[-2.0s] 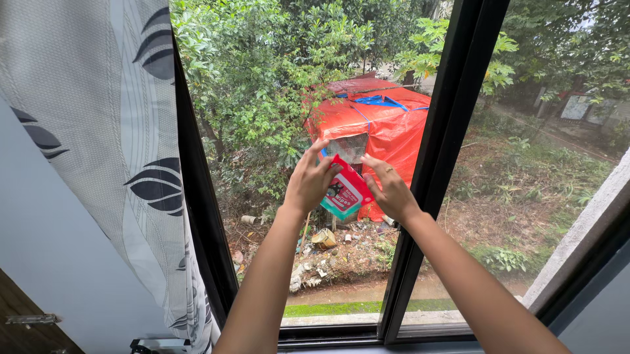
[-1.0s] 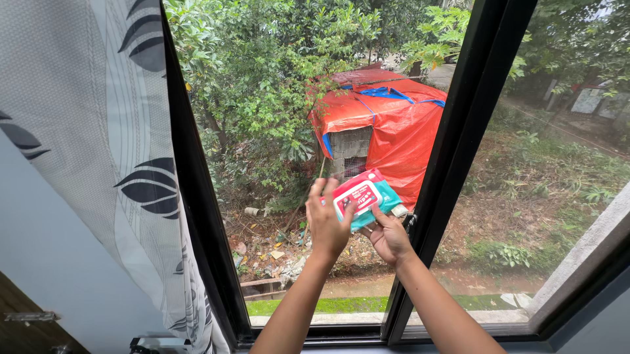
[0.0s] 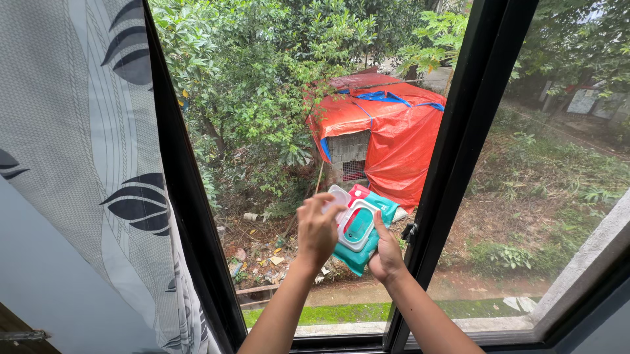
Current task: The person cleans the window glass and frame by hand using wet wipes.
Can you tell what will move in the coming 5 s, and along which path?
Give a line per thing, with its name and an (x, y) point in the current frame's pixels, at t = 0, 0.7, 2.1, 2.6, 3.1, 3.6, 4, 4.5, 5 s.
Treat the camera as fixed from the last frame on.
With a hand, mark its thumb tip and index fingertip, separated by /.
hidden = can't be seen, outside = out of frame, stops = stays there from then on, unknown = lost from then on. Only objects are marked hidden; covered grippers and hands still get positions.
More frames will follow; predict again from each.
teal and red wet wipes pack: (358, 228) (359, 240) (348, 251) (355, 241) (360, 241) (361, 247) (360, 246) (363, 244) (362, 252)
left hand: (333, 215)/(343, 208) (342, 242)/(350, 240) (348, 220)/(343, 220) (352, 221)/(349, 217) (358, 239)/(355, 239) (355, 245)/(349, 233) (359, 246)/(351, 241) (348, 232)/(341, 228) (347, 229)/(338, 214)
right hand: (380, 212)/(361, 211) (378, 214)/(361, 218) (345, 236)/(357, 216) (354, 231)/(357, 227) (361, 226)/(363, 227) (363, 232)/(365, 231) (362, 231)/(365, 230) (366, 230)/(368, 228) (360, 239)/(367, 236)

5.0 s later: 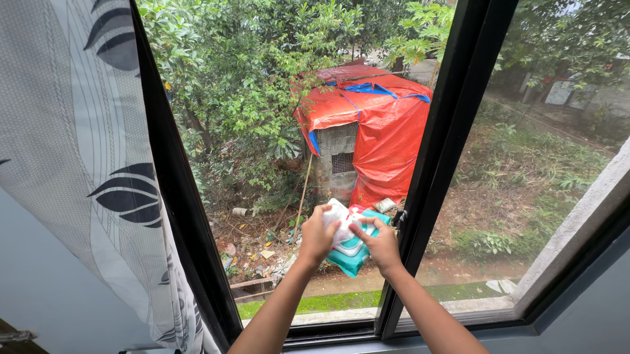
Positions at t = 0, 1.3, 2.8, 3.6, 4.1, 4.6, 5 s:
teal and red wet wipes pack: (354, 242) (393, 245) (407, 241) (404, 252) stops
white wet wipe: (340, 224) (346, 187) (404, 107) (392, 174) (413, 70) (400, 157) (408, 85)
left hand: (339, 219)/(329, 205) (319, 174)/(339, 180) (405, 139)/(414, 107) (380, 196)/(398, 174) (415, 103)/(426, 64) (398, 181)/(408, 153) (411, 115)/(421, 79)
right hand: (352, 229)/(359, 226) (393, 234)/(397, 225) (408, 232)/(413, 225) (404, 244)/(409, 237) stops

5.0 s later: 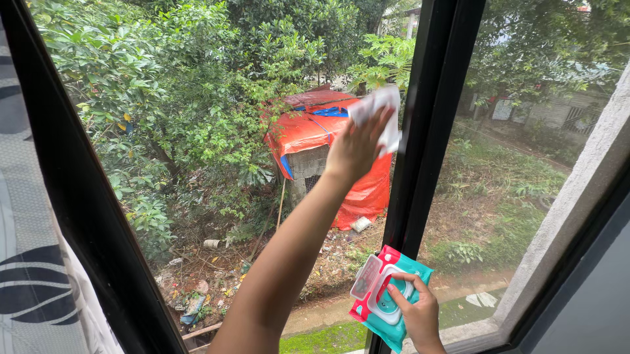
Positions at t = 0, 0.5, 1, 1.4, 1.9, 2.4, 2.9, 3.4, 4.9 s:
teal and red wet wipes pack: (390, 296) (395, 297) (401, 301) (407, 326) (405, 328) (408, 322) (416, 336) (429, 351) (411, 330)
white wet wipe: (377, 115) (374, 157) (402, 162) (384, 231) (387, 214) (392, 195) (384, 238) (394, 259) (366, 247)
left hand: (383, 146)/(389, 109) (383, 175)/(382, 153) (403, 171)/(393, 144) (382, 243)/(378, 217) (387, 224)/(378, 197) (389, 197)/(385, 192) (393, 268)/(374, 233) (407, 283)/(391, 252) (365, 246)/(368, 241)
right hand: (390, 287)/(393, 278) (395, 290)/(399, 281) (402, 292)/(405, 284) (405, 318)/(410, 309) (404, 318)/(408, 310) (408, 314)/(411, 305) (413, 328)/(416, 317) (425, 342)/(431, 330) (409, 321)/(413, 311)

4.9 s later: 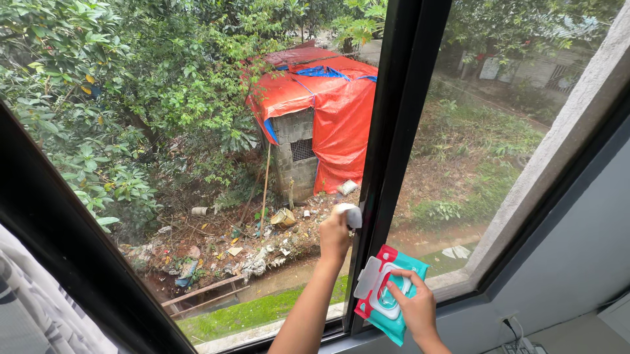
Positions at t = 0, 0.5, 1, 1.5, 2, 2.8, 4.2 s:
teal and red wet wipes pack: (391, 292) (392, 294) (388, 294) (389, 297) (391, 303) (412, 281) (375, 260)
white wet wipe: (348, 214) (354, 232) (356, 222) (356, 220) (359, 230) (329, 172) (329, 182)
left hand: (347, 214)/(350, 209) (351, 225)/(350, 221) (358, 219)/(347, 217) (360, 220)/(346, 220) (361, 222)/(347, 222) (325, 179)/(327, 168) (330, 213)/(335, 186)
right hand: (389, 284)/(394, 274) (391, 284)/(395, 275) (387, 284)/(391, 274) (387, 287)/(391, 277) (399, 286)/(400, 286) (440, 260)/(412, 259) (388, 252)/(381, 244)

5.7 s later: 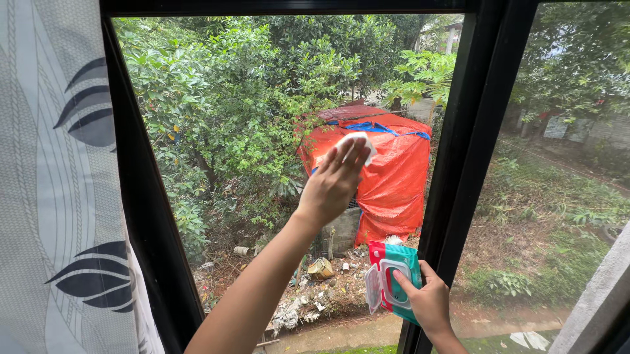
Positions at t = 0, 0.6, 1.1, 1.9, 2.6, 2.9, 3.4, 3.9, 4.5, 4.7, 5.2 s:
teal and red wet wipes pack: (396, 281) (412, 299) (411, 306) (396, 293) (378, 281) (372, 267) (364, 275) (362, 290) (357, 264) (354, 270) (349, 282)
white wet wipe: (356, 148) (362, 269) (368, 265) (348, 230) (328, 166) (324, 115) (316, 205) (318, 262) (288, 138) (290, 179) (292, 258)
left hand: (357, 176)/(365, 147) (358, 293)/(368, 273) (354, 287)/(373, 272) (343, 254)/(355, 233) (327, 191)/(337, 165) (326, 147)/(334, 116) (316, 231)/(324, 208) (317, 287)/(325, 263) (301, 168)/(297, 136) (300, 207)/(299, 181) (297, 282)/(299, 256)
right hand: (396, 273)/(402, 269) (414, 292)/(422, 292) (413, 299)/(421, 298) (396, 283)/(403, 282) (380, 273)/(386, 267) (374, 260)/(379, 254) (364, 269)/(370, 260) (364, 282)/(370, 275) (358, 257)/(363, 252) (354, 263)/(360, 258) (349, 275)/(354, 269)

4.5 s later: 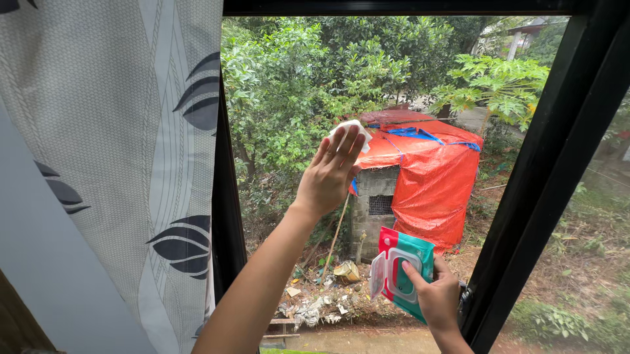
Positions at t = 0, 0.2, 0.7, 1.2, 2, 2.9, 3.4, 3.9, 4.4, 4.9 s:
teal and red wet wipes pack: (404, 271) (400, 278) (392, 289) (395, 278) (392, 287) (383, 268) (383, 272) (373, 256) (366, 256) (360, 262)
white wet wipe: (350, 136) (345, 177) (335, 256) (337, 145) (322, 263) (300, 137) (303, 251) (282, 125) (285, 167) (288, 228)
left hand: (359, 167)/(361, 134) (352, 206)/(355, 179) (338, 280)/(342, 255) (352, 171)/(346, 142) (336, 283)/(327, 259) (323, 158)/(307, 132) (318, 272)/(308, 249) (305, 148)/(290, 119) (306, 188)/(290, 163) (306, 247)/(291, 226)
right hand: (406, 265)/(411, 261) (401, 271)/(407, 266) (393, 282)/(399, 276) (396, 271)/(402, 266) (395, 282)/(400, 274) (385, 263)/(390, 256) (385, 267)/(390, 258) (374, 252)/(379, 250) (367, 250)/(372, 248) (362, 255)/(365, 251)

